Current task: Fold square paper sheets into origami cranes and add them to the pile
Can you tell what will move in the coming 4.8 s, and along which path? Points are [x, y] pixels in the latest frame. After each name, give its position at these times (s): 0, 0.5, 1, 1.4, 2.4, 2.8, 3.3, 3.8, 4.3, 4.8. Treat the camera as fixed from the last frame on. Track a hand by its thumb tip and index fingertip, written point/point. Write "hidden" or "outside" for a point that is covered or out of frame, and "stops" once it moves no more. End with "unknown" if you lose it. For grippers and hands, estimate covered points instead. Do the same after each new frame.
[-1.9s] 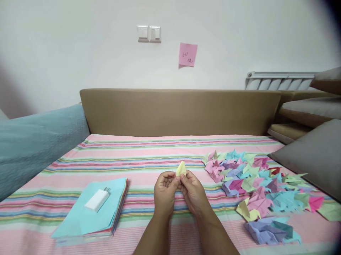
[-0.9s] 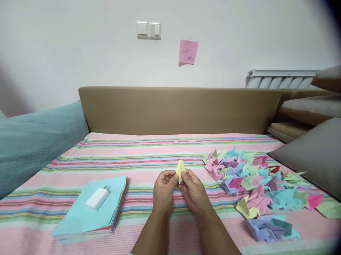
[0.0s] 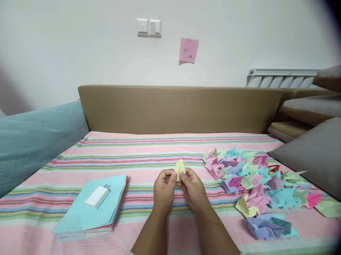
yellow origami crane: [180, 169] [174, 173] [172, 173] [173, 173] [177, 182] [175, 181] [175, 181] [175, 179] stops
left hand: [177, 173]/[176, 175] [176, 172]/[177, 174] [174, 171]/[175, 173] [176, 172]/[176, 175] [179, 178]/[177, 184] [178, 177]/[175, 183] [178, 177]/[175, 183] [178, 176]/[177, 180] stops

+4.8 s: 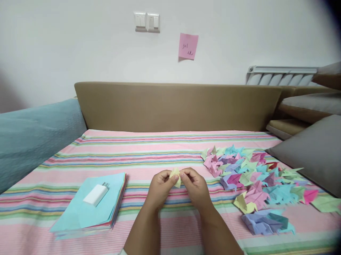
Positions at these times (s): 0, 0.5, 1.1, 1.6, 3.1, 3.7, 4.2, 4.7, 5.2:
yellow origami crane: [176, 176] [176, 177] [173, 172] [178, 170] [177, 172] stops
left hand: [179, 176]/[178, 179] [180, 175]/[178, 181] [176, 172]/[176, 175] [181, 179]/[177, 167] [177, 173]/[175, 171] [177, 172]/[176, 173] [177, 171]/[177, 174] [176, 171]/[176, 175] [173, 169]/[174, 179]
right hand: [181, 173]/[178, 176] [180, 173]/[181, 178] [174, 178]/[177, 180] [180, 172]/[183, 176] [185, 170]/[177, 174] [181, 172]/[179, 175] stops

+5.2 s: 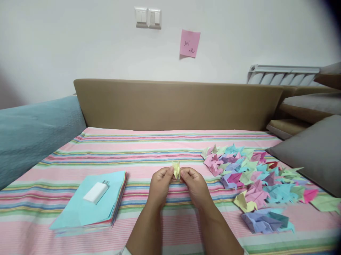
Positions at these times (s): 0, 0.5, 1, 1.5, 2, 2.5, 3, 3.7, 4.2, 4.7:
left hand: [173, 167]/[175, 177] [174, 168]/[175, 177] [176, 170]/[175, 177] [177, 171]/[175, 178] [177, 171]/[174, 179] [178, 172]/[175, 180] [180, 172]/[178, 174] [178, 169]/[179, 172] stops

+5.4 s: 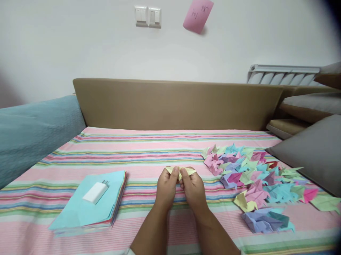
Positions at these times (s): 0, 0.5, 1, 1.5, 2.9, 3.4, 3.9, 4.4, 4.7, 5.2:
yellow origami crane: [181, 173] [181, 173] [181, 173] [180, 172] [179, 171] [181, 171] [178, 169] [176, 171] [205, 181] [299, 205]
left hand: [179, 166]/[179, 175] [180, 168]/[182, 177] [180, 168]/[182, 176] [177, 165]/[181, 171] [171, 163]/[178, 168] [169, 164]/[173, 169] [165, 164]/[171, 171] [159, 170]/[167, 175] [169, 188]/[169, 197] [170, 222]/[164, 232]
right hand: [182, 168]/[181, 178] [182, 168]/[182, 178] [182, 168]/[181, 178] [186, 167]/[184, 179] [192, 165]/[188, 174] [194, 165]/[190, 172] [196, 166]/[196, 164] [182, 170]/[181, 170] [215, 185]/[212, 182] [321, 215]/[312, 208]

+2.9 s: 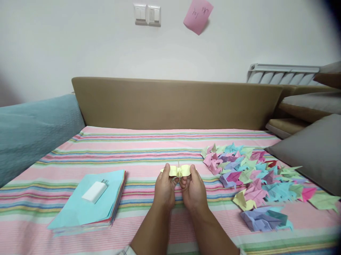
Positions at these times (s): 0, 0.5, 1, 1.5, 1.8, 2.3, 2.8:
yellow origami crane: [178, 171] [180, 171] [178, 169] [177, 173] [219, 197] outside [311, 223]
left hand: [170, 162]/[177, 167] [168, 163]/[172, 168] [164, 163]/[170, 170] [158, 169]/[166, 174] [169, 187]/[168, 196] [169, 220]/[164, 231] [170, 222]/[165, 231]
right hand: [192, 164]/[188, 173] [193, 164]/[189, 171] [195, 165]/[196, 164] [182, 169]/[181, 170] [214, 184]/[211, 181] [318, 213]/[309, 207] [288, 205]/[283, 200]

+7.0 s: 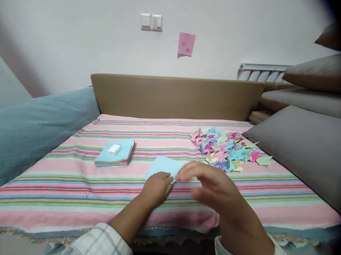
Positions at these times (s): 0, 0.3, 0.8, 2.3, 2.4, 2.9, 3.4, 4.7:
light blue paper sheet: [164, 169] [167, 176] [169, 182] [168, 174] stops
left hand: [174, 184]/[175, 182] [174, 197]/[178, 190] [157, 194]/[160, 178] [151, 181]/[146, 185] [151, 180]/[146, 184] [150, 180]/[145, 185] [149, 180]/[145, 185] [155, 181]/[159, 178]
right hand: [187, 183]/[180, 175] [186, 189]/[179, 176] [187, 190]/[179, 176] [186, 181]/[186, 183] [185, 179]/[186, 182] [185, 176]/[187, 181] [185, 176]/[189, 181] [185, 177]/[190, 181]

